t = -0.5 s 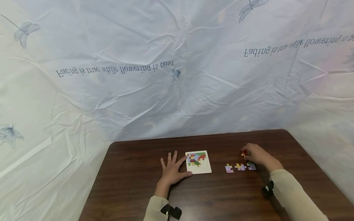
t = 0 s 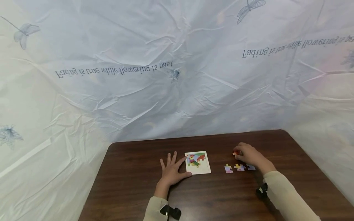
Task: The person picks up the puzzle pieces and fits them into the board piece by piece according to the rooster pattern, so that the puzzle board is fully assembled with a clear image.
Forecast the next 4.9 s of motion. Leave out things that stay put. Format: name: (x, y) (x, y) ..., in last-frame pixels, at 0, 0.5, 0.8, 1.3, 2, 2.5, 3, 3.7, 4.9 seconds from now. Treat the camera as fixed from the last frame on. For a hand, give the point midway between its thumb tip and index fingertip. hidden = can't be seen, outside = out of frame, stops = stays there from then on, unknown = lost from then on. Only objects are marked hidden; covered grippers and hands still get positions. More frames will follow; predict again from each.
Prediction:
red and orange puzzle piece: (236, 153) (225, 154) (218, 155) (208, 158) (202, 162) stops
right hand: (236, 157) (225, 157) (217, 158) (207, 162) (200, 165) (201, 165) (201, 165) (213, 161) (229, 174)

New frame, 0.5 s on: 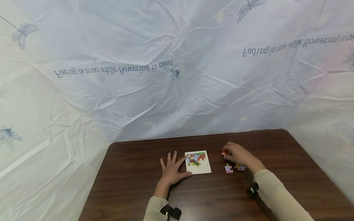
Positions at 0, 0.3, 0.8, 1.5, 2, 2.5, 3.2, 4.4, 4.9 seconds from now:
red and orange puzzle piece: (225, 153) (218, 155) (208, 158) (202, 161) stops
right hand: (225, 156) (218, 157) (207, 162) (201, 165) (201, 165) (201, 165) (213, 160) (229, 174) (229, 173)

